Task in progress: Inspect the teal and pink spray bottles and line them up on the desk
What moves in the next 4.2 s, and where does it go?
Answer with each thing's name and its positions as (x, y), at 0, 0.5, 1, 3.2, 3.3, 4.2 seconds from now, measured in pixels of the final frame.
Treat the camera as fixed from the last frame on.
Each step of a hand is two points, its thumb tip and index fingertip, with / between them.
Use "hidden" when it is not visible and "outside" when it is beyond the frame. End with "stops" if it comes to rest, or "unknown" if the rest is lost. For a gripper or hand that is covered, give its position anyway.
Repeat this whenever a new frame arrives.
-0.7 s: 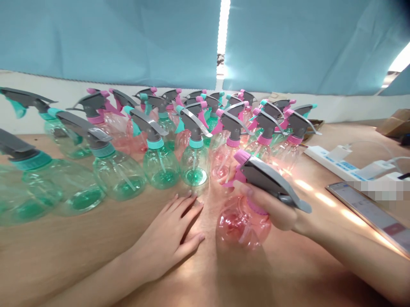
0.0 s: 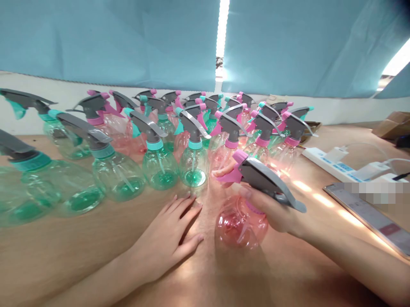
right hand: (230, 189)/(224, 177) (230, 190)/(221, 174) (223, 201)/(211, 166) (228, 201)/(211, 161) (227, 201)/(216, 156) (226, 202)/(206, 168)

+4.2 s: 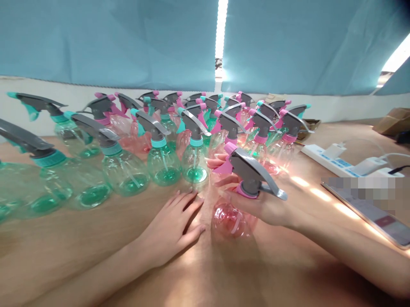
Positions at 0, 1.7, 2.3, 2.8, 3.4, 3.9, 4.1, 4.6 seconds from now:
pink spray bottle: (239, 199) hidden (253, 200) (296, 200) (302, 155) (296, 148) (294, 145) (296, 151)
left hand: (202, 224)/(205, 202) (226, 235)/(228, 215) (235, 236)/(232, 211) (268, 232)/(266, 208) (307, 207)/(306, 191) (309, 201)/(306, 187) stops

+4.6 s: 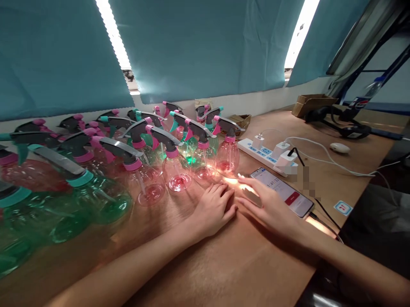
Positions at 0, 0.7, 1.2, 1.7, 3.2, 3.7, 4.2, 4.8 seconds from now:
teal spray bottle: hidden outside outside outside hidden outside (144, 264) (117, 265)
left hand: (236, 206)/(235, 194) outside/(132, 271) outside unknown
right hand: (241, 195)/(236, 181) (150, 269)/(153, 236) outside unknown

